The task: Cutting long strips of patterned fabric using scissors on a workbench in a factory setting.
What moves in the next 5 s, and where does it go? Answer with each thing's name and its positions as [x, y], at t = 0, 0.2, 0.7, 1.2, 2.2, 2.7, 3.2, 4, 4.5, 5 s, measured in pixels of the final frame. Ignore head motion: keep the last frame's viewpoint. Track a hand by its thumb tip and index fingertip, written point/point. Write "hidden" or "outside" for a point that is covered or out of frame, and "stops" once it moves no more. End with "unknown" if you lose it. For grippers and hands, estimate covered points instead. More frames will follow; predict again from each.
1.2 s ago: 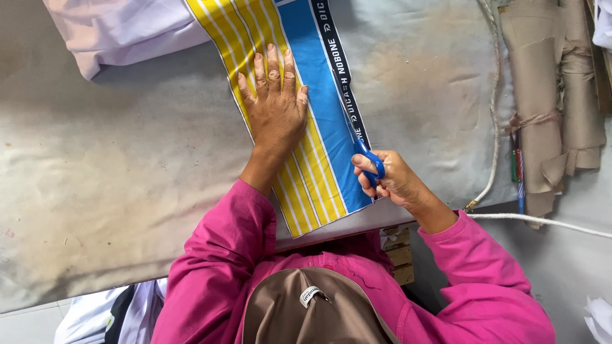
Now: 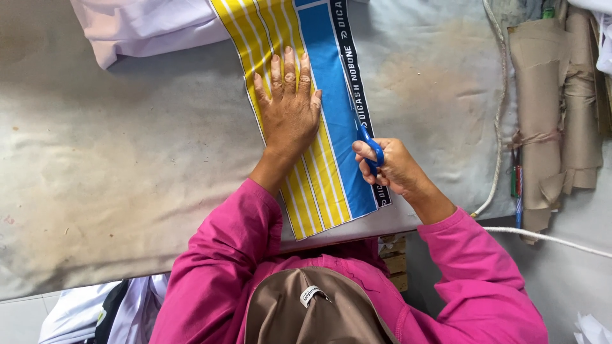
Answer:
blue-handled scissors: [361, 128] [361, 123] [359, 113] [356, 100] [422, 81] stops
yellow-striped and blue fabric: [308, 113] [307, 112] [308, 113] [308, 113] [295, 90] [289, 102] [295, 143] [294, 133] [294, 125] [294, 125]
black lettered fabric strip: [359, 97] [359, 97] [359, 97] [359, 97] [357, 100] [361, 120] [380, 193] [372, 209] [359, 167] [361, 172]
pale lavender garment: [151, 25] [151, 25] [151, 25] [151, 25] [151, 25] [151, 25] [151, 25] [151, 25] outside outside
left hand: [319, 91]/[304, 54] [319, 91]/[305, 54] [320, 92]/[305, 53] [320, 91]/[305, 55] [341, 219]/[337, 188] [343, 242]/[342, 239] [356, 300]/[352, 295] unknown
right hand: [355, 144]/[359, 158] [355, 139]/[357, 155] [353, 129]/[355, 145] [349, 115]/[353, 131] [386, 185]/[391, 187] [399, 213]/[403, 217] [430, 282]/[428, 272] [418, 297]/[411, 279] [417, 301]/[410, 282] [410, 302]/[404, 282]

